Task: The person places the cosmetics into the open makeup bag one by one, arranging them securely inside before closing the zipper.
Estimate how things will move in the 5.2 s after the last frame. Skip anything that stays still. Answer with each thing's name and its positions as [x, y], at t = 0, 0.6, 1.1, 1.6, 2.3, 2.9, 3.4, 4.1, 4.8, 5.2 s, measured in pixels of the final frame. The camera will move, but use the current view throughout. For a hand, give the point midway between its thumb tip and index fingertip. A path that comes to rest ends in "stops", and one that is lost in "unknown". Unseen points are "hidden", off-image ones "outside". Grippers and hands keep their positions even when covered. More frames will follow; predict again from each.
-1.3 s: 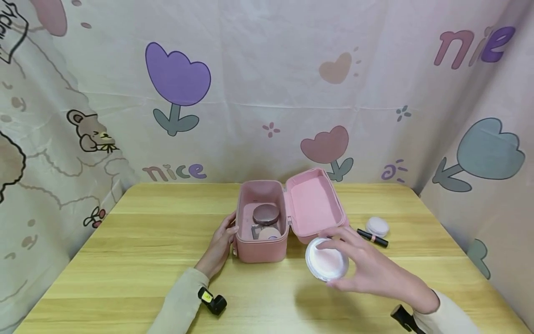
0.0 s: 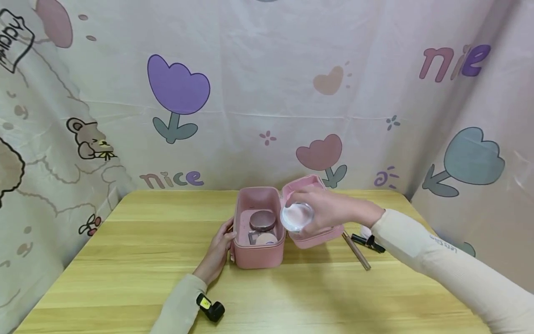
round silver compact: [297, 216] [290, 201] [270, 196] [263, 195] [264, 200] [259, 204] stops
right hand: [292, 224] [284, 206] [265, 197] [256, 195] [254, 201] [253, 198] [258, 197] [285, 176] [337, 172] [352, 191]

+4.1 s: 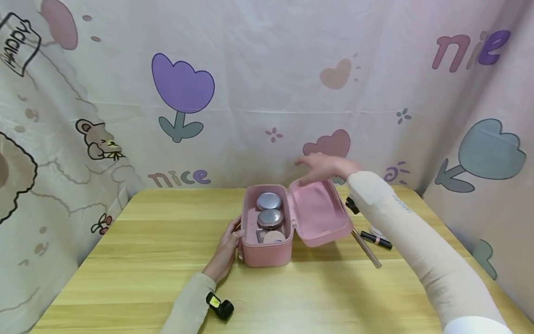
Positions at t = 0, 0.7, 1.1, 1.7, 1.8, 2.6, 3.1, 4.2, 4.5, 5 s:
small round white case: [377, 232] [377, 232] [377, 232] [377, 232] [377, 232] [377, 232] [377, 232] [387, 229] stops
right hand: [292, 174] [346, 169] [361, 189] [362, 203] [362, 203] [377, 214] [378, 222] [379, 227] stops

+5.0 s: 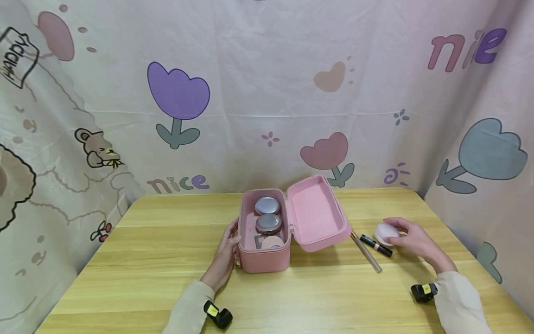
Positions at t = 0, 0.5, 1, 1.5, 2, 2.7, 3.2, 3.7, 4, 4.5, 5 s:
small round white case: [386, 234] [382, 228] [369, 233] [365, 237] [361, 242] [344, 257] [319, 271] [307, 283] [297, 290] [287, 259] [281, 230]
right hand: [382, 232] [377, 228] [366, 234] [360, 237] [356, 242] [335, 259] [314, 275] [299, 290] [291, 295] [280, 263] [274, 231]

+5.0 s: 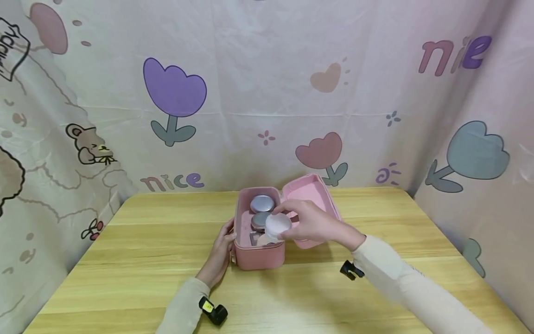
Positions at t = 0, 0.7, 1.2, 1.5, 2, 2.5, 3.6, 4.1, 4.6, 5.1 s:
small round white case: [278, 227] [267, 193] [260, 187] [261, 189] [262, 197] [264, 197] [268, 215] stops
right hand: [271, 228] [259, 194] [250, 187] [250, 188] [253, 195] [255, 196] [257, 193] [257, 185] [265, 182] [292, 193]

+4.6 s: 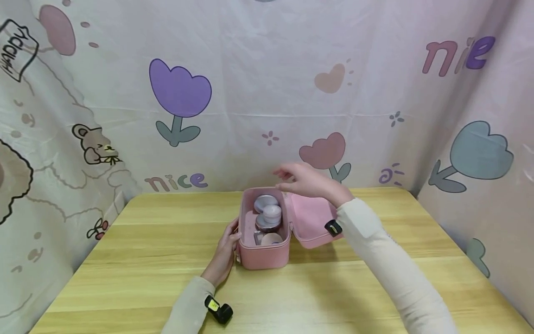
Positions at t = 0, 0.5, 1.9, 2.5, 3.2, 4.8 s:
right hand: [270, 182] [298, 193] [346, 206] [354, 227] [351, 238] [338, 230]

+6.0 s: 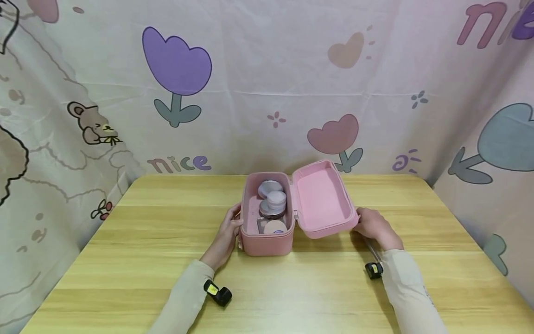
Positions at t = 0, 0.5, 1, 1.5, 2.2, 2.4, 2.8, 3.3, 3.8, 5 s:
slim rose-gold makeup pencil: [370, 244] [369, 242] [367, 234] [371, 230] [376, 217] [377, 216] [375, 213] [373, 212] [367, 214] [325, 204]
right hand: [347, 223] [353, 219] [354, 213] [360, 204] [365, 197] [367, 197] [367, 194] [366, 191] [358, 192] [319, 187]

